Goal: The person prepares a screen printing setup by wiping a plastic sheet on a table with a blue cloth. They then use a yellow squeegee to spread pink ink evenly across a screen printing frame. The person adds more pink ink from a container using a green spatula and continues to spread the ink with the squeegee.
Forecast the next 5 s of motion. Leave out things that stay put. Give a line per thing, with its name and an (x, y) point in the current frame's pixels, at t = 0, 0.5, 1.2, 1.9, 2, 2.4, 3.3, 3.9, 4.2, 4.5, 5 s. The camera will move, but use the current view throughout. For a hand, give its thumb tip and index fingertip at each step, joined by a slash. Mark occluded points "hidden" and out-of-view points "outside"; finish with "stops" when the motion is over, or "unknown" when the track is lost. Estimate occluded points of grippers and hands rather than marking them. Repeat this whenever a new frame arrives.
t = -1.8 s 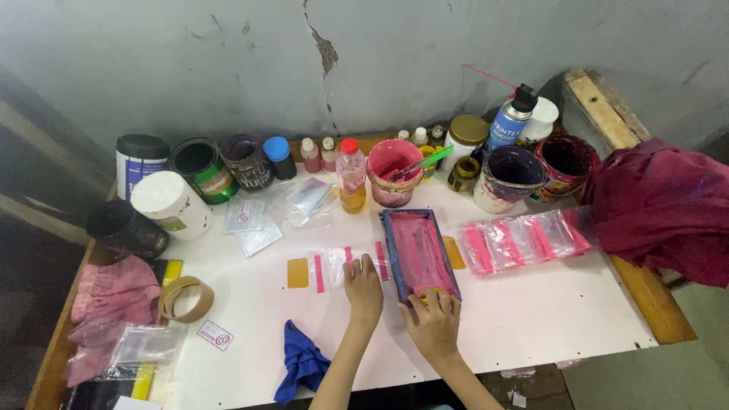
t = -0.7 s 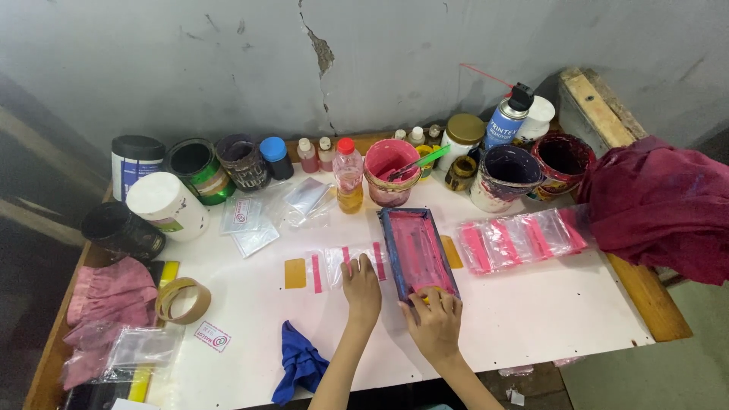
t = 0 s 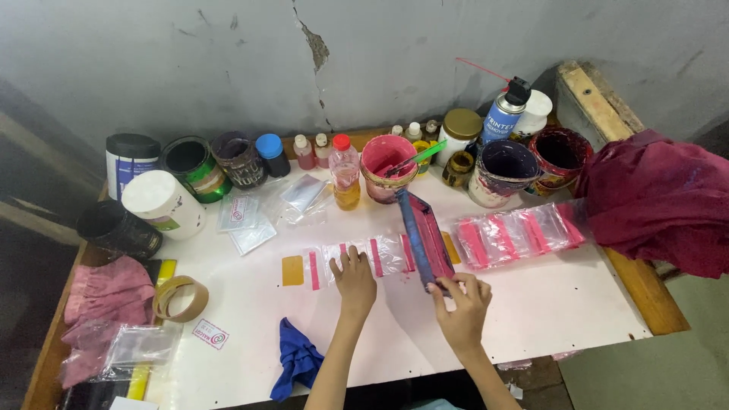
blue screen printing frame with pink mesh: (426, 240) (425, 243) (421, 254) (229, 283) (221, 288) stops
yellow squeegee: (434, 291) (432, 294) (431, 300) (229, 335) (220, 339) (214, 334) stops
blue cloth: (297, 359) (297, 359) (297, 359) (292, 363) (288, 366) (321, 357) (423, 316) (419, 309) (422, 309) (418, 304) (436, 297)
left hand: (358, 275)/(361, 261) (425, 269)/(418, 284) (401, 292)/(398, 293) (195, 326)/(194, 327) (185, 328)/(184, 321) (180, 325)/(177, 326) (391, 281)/(390, 273) (383, 273)/(390, 273) (380, 270)/(388, 271) (390, 263)/(387, 265) (392, 270)/(386, 265)
right hand: (429, 288)/(439, 277) (430, 292)/(436, 285) (400, 324)/(417, 301) (315, 397)/(296, 369) (306, 399)/(299, 373) (335, 372)/(335, 367) (415, 319)/(408, 295) (402, 305)/(397, 289) (406, 307)/(402, 289) (403, 302)/(399, 284) (414, 286)/(411, 272)

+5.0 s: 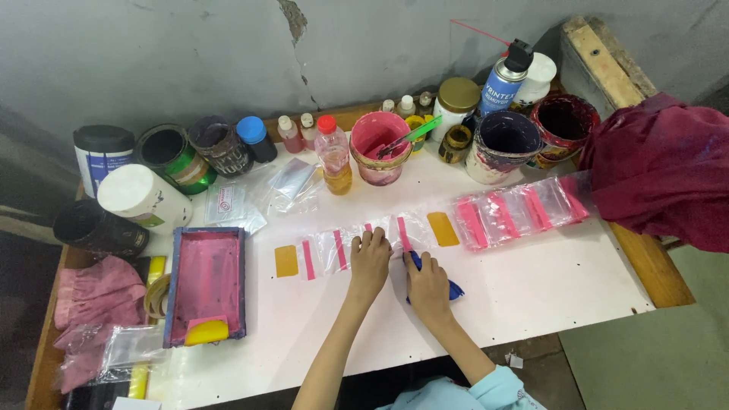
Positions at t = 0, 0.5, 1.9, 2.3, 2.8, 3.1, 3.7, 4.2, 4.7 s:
blue cloth: (433, 281) (428, 281) (445, 278) (441, 278) (424, 286) (457, 281) (450, 287) (464, 284) (451, 239)
left hand: (388, 254)/(381, 249) (390, 253)/(383, 250) (389, 253)/(384, 251) (390, 254)/(384, 252) (389, 255)/(383, 252) (385, 256)/(381, 254) (379, 259)/(376, 259) (385, 262)/(386, 261) (414, 217)/(411, 210)
right hand: (411, 270)/(407, 256) (412, 282)/(400, 273) (433, 273)/(421, 256) (421, 268)/(411, 252) (409, 280)/(396, 265) (444, 276)/(435, 257) (431, 278)/(423, 266) (448, 279)/(437, 264) (438, 242)/(427, 231)

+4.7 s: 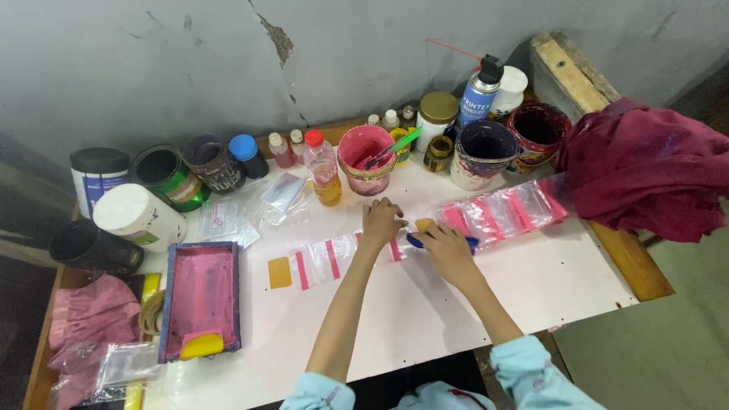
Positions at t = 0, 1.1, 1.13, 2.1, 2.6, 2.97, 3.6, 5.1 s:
left hand: (404, 224)/(401, 217) (409, 221)/(402, 216) (409, 221)/(402, 216) (407, 221)/(403, 216) (408, 219)/(402, 215) (407, 218)/(402, 215) (409, 218)/(402, 215) (384, 223)/(383, 216)
right hand: (428, 246)/(416, 235) (423, 242)/(409, 242) (422, 242)/(408, 242) (428, 253)/(413, 259) (424, 249)/(410, 249) (421, 252)/(411, 253) (433, 253)/(414, 257) (429, 253)/(407, 249)

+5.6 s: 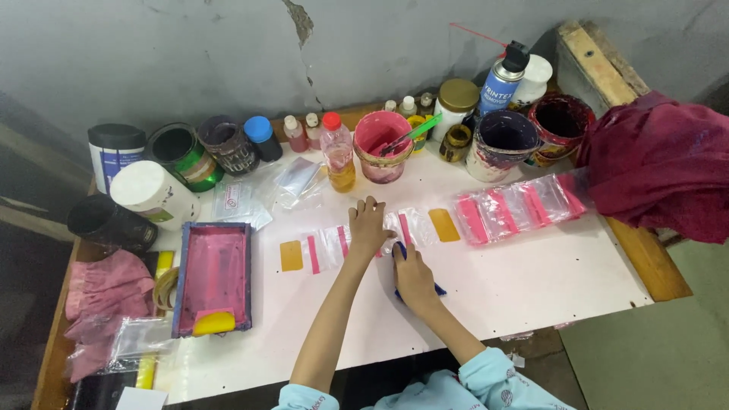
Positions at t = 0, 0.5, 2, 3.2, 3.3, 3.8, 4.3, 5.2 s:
blue cloth: (412, 274) (405, 277) (409, 287) (426, 279) (432, 278) (456, 273) (393, 203) (387, 200)
left hand: (396, 236)/(383, 206) (395, 236)/(376, 201) (396, 236)/(373, 202) (391, 232)/(373, 203) (388, 227)/(373, 204) (374, 247)/(384, 227) (391, 275)/(400, 249) (396, 281)/(398, 251)
right hand: (398, 264)/(395, 248) (400, 259)/(399, 247) (405, 269)/(405, 259) (411, 271)/(397, 262) (416, 268)/(403, 261) (437, 258)/(428, 251) (395, 219)/(390, 229) (392, 215)/(390, 224)

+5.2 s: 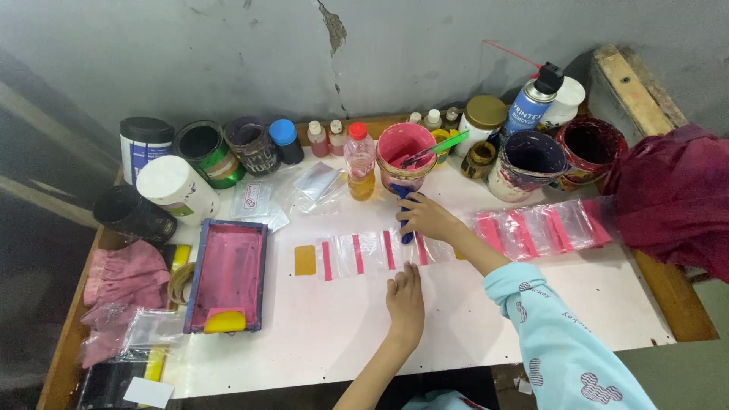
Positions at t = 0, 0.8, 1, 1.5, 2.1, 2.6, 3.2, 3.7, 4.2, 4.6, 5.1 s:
blue cloth: (404, 212) (404, 225) (406, 213) (405, 210) (411, 200) (411, 200) (410, 189) (415, 184) (434, 186) (462, 212) (475, 211)
left hand: (407, 294)/(411, 264) (410, 292)/(411, 263) (409, 294)/(411, 263) (409, 295)/(411, 262) (409, 296)/(411, 262) (410, 295)/(412, 262) (408, 294)/(411, 262) (409, 294)/(413, 261) (409, 293)/(412, 262) (407, 292)/(413, 259) (455, 285)/(446, 261)
right hand: (409, 227)/(406, 236) (412, 246)/(406, 255) (414, 234)/(405, 242) (410, 238)/(409, 244) (408, 229)/(405, 229) (407, 234)/(405, 233) (406, 219)/(403, 219) (414, 216)/(408, 217) (426, 216)/(415, 218) (471, 218)/(442, 218) (463, 222)/(444, 224)

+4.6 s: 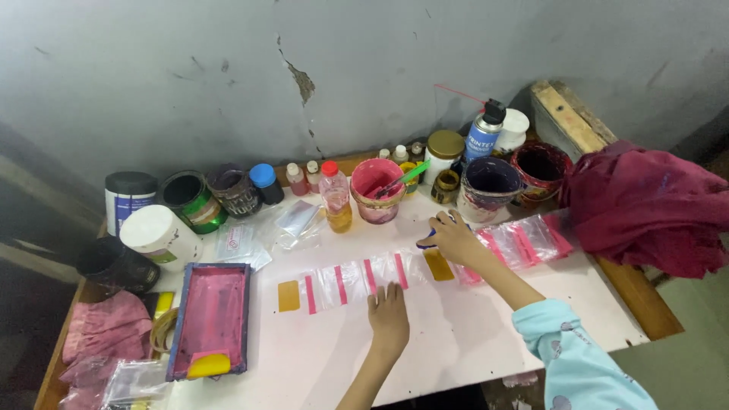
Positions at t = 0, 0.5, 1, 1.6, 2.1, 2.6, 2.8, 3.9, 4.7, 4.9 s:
blue cloth: (436, 237) (448, 235) (433, 232) (419, 232) (397, 354) stops
clear plastic sheet with pink stripes: (362, 278) (362, 278) (362, 278) (362, 278) (366, 279) (367, 276) (367, 277) (501, 240) (494, 246) (503, 244)
left hand: (393, 320)/(396, 287) (439, 309)/(428, 286) (439, 306)/(429, 284) (429, 314)/(427, 286) (300, 277)/(296, 273) (304, 271)/(302, 272) (303, 270)/(302, 271) (436, 237)/(435, 235) (437, 230)/(435, 230) (453, 219)/(450, 216)
right hand: (444, 241)/(418, 244) (437, 246)/(421, 250) (427, 240)/(409, 242) (420, 235)/(405, 232) (414, 278)/(402, 282) (421, 247)/(423, 248) (421, 244)/(422, 246) (569, 217)/(566, 213) (556, 215)/(562, 202) (518, 209)/(523, 192)

